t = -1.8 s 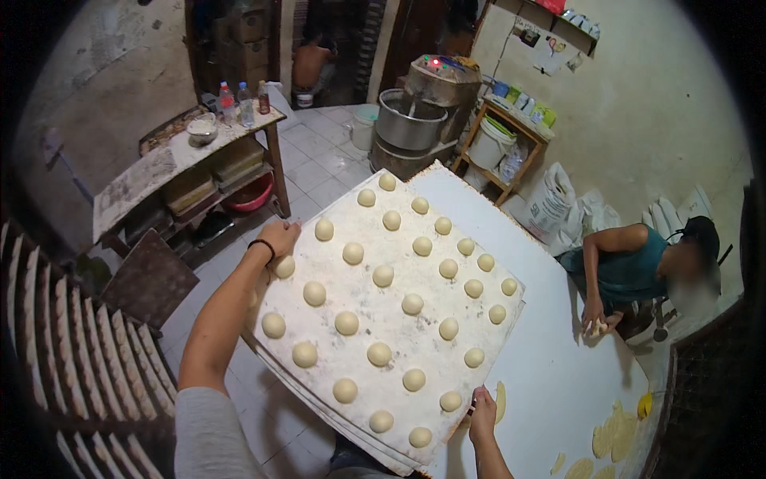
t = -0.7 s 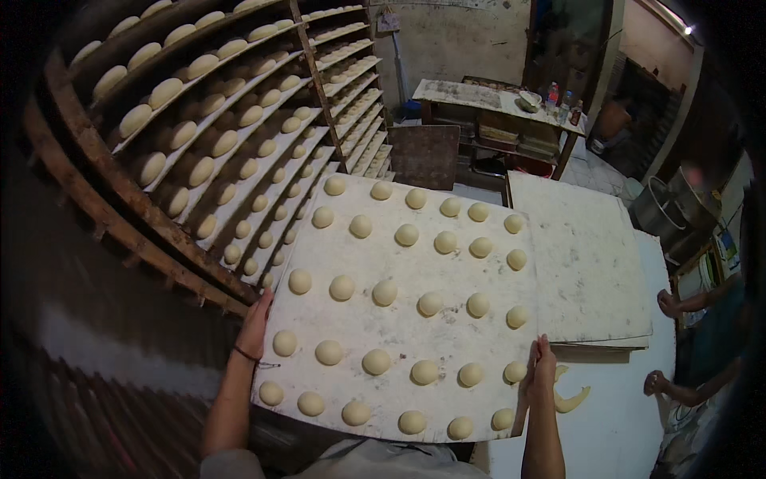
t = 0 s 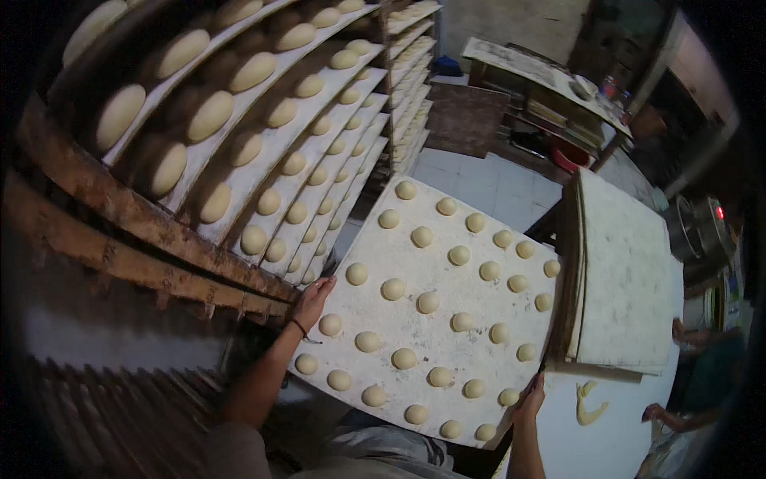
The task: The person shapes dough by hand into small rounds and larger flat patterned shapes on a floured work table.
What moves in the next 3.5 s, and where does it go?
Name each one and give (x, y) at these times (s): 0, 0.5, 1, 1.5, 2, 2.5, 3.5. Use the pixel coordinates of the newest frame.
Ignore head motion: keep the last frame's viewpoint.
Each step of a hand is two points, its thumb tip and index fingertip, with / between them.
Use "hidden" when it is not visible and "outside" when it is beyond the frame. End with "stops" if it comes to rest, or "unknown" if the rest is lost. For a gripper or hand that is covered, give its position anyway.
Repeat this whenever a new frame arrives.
floured board of dough balls: (431, 309) (421, 302) (414, 269) (410, 267) (381, 247) (364, 259) (343, 236)
left hand: (328, 283)/(331, 284) (327, 303)/(328, 309) (349, 361)/(350, 359) (390, 373)/(397, 377) (330, 336)/(330, 336) (381, 363)/(384, 363) (300, 341)/(305, 340)
right hand: (539, 373)/(528, 370) (538, 331)/(534, 333) (506, 213)/(501, 223) (468, 195)/(470, 201) (404, 159)/(398, 161) (443, 185)/(437, 195) (379, 177)/(380, 186)

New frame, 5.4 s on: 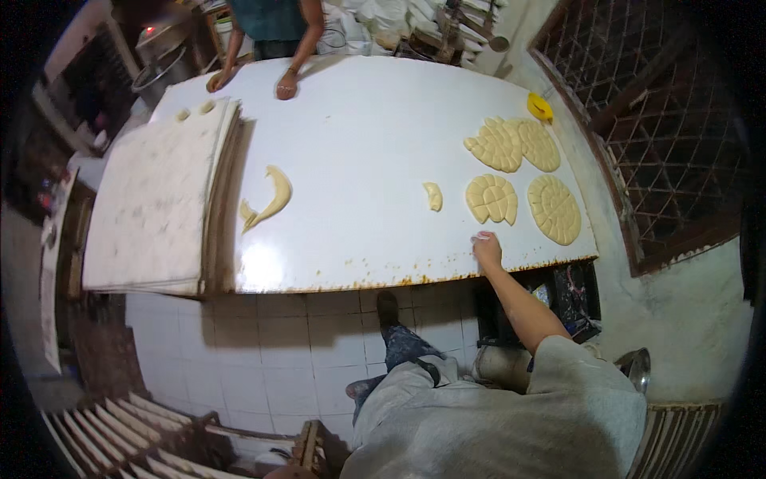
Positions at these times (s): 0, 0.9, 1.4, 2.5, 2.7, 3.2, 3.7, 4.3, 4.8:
long dough strip: (276, 201) (276, 201) (276, 201) (280, 198) (305, 211) (354, 206) (288, 169) (292, 193) (292, 193)
small dough ball: hidden hidden (355, 249) (336, 240) (333, 241) (340, 243) (343, 241) (346, 240) (343, 249)
small dough ball: hidden hidden (442, 266) (286, 200) (326, 213) (387, 190) (421, 221) (455, 253) (455, 255)
right hand: (470, 245)/(475, 242) (422, 227)/(428, 211) (428, 266)/(426, 255) (284, 204)/(284, 198) (324, 221)/(321, 214) (374, 196)/(371, 197) (307, 181)/(309, 180) (439, 246)/(438, 236) (425, 250)/(427, 234)

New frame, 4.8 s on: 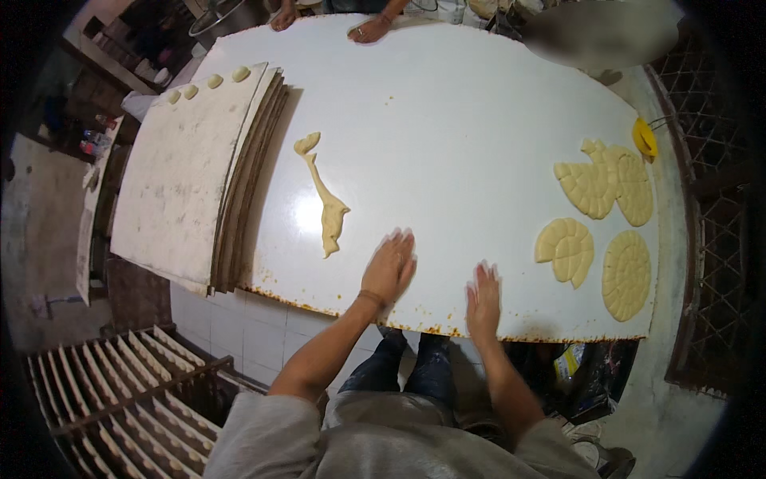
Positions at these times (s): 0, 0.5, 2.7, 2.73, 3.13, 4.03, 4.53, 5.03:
small dough ball: (378, 276) (371, 286) (389, 287) (390, 287) (375, 290) (170, 257) stops
small dough ball: (504, 309) (503, 310) hidden hidden (502, 307) (196, 264) stops
left hand: (401, 262)/(402, 244) (388, 280)/(395, 268) (402, 283)/(403, 276) (398, 282)/(399, 275) (379, 286)/(380, 280) (181, 308)/(183, 306) (344, 335)/(350, 335) (454, 328)/(453, 326)
right hand: (474, 292)/(482, 275) (488, 309)/(495, 296) (474, 296)/(478, 285) (481, 295)/(485, 284) (489, 301)/(492, 294) (228, 273)/(225, 239) (553, 297)/(573, 299) (571, 277)/(569, 283)

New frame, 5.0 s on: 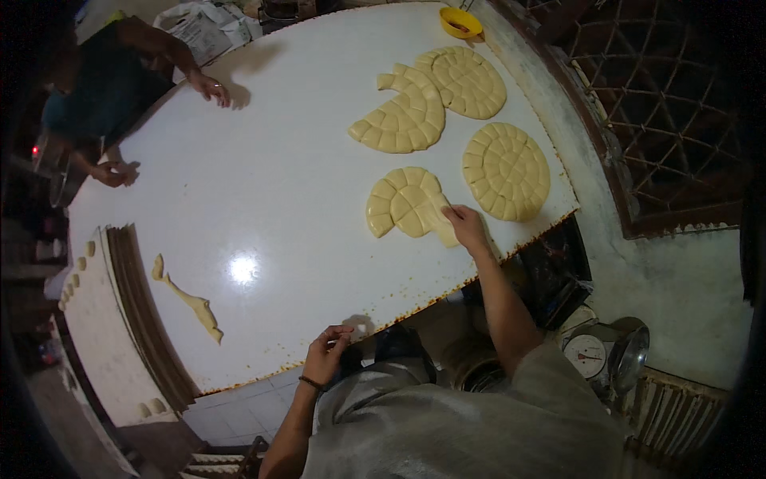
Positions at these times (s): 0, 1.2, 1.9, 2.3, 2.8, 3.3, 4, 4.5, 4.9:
small dough ball: hidden (263, 352) (267, 354) hidden hidden hidden (248, 359) (117, 425) (122, 426)
small dough ball: hidden (369, 301) (375, 299) hidden hidden hidden (391, 272) (171, 348) (133, 399)
left hand: (342, 339)/(345, 335) (274, 344)/(272, 335) (279, 342)/(277, 332) (265, 319)/(262, 309) (277, 335)/(276, 328) (262, 310)/(258, 305) (245, 351)/(244, 342) (123, 415)/(117, 417) (206, 445)/(206, 445)
right hand: (439, 210)/(445, 213) (351, 306)/(344, 290) (355, 308)/(349, 292) (338, 284)/(335, 267) (355, 299)/(349, 289) (343, 284)/(340, 271) (373, 283)/(371, 273) (165, 380)/(159, 362) (137, 436)/(122, 428)

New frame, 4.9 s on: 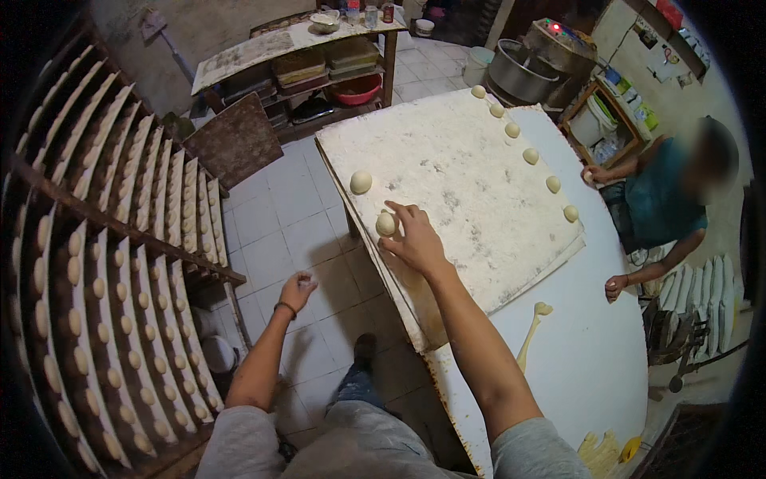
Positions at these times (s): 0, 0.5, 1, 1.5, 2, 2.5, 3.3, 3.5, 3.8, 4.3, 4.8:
small dough ball: hidden hidden hidden hidden hidden (478, 422) (465, 421) (462, 420) (480, 432) (489, 412) (499, 427)
small dough ball: hidden hidden (524, 475) (504, 475) (501, 474) (498, 473) (488, 471) (485, 470) (494, 468) (507, 465) (499, 454)
left hand: (281, 290)/(273, 282) (372, 397)/(368, 396) (451, 461)/(448, 453) (522, 460)/(514, 462) (478, 427)/(491, 418) (484, 422)/(490, 422) (499, 421)/(507, 416) (466, 421)/(473, 418) (480, 431)/(488, 430) (492, 417)/(498, 413) (498, 428)/(505, 425)
right hand: (350, 236)/(356, 199) (505, 460)/(513, 457) (519, 472)/(526, 476) (500, 478)/(497, 471) (493, 458)/(494, 456) (496, 467)/(507, 463) (506, 453)/(515, 450) (486, 461)/(495, 457) (492, 460)/(500, 456) (504, 457)/(515, 454) (499, 455)/(509, 449)

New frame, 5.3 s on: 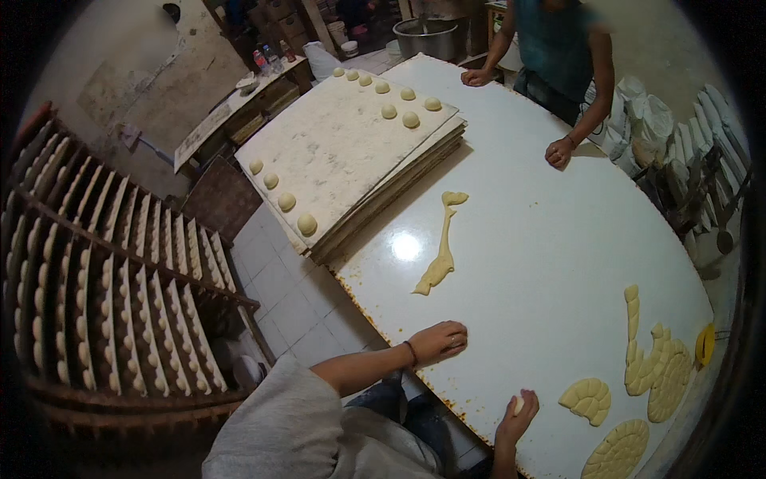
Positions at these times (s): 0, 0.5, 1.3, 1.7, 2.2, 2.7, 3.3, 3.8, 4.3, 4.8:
small dough ball: (450, 341) (410, 312) (244, 149) stops
small dough ball: (517, 407) (418, 313) (263, 151) (251, 158) stops
small dough piece: hidden hidden hidden hidden hidden hidden (489, 393) (432, 351) (470, 338) (447, 362)
small dough piece: hidden hidden hidden hidden hidden (598, 418) (505, 408) (488, 425) (522, 402) (486, 410)
left hand: (462, 348)/(464, 342) (402, 312)/(416, 300) (263, 214)/(260, 213) (313, 362)/(313, 365) (348, 334)/(350, 335) (366, 352)/(368, 349) (496, 383)/(503, 368) (440, 359)/(452, 356) (471, 346)/(481, 340) (451, 362)/(462, 358)
right hand: (511, 398)/(521, 390) (513, 399)/(516, 396) (264, 157)/(269, 145) (282, 157)/(285, 144) (556, 447)/(556, 446) (610, 404)/(605, 415) (497, 409)/(519, 387) (485, 415)/(495, 402) (514, 392)/(529, 385) (485, 400)/(497, 391)

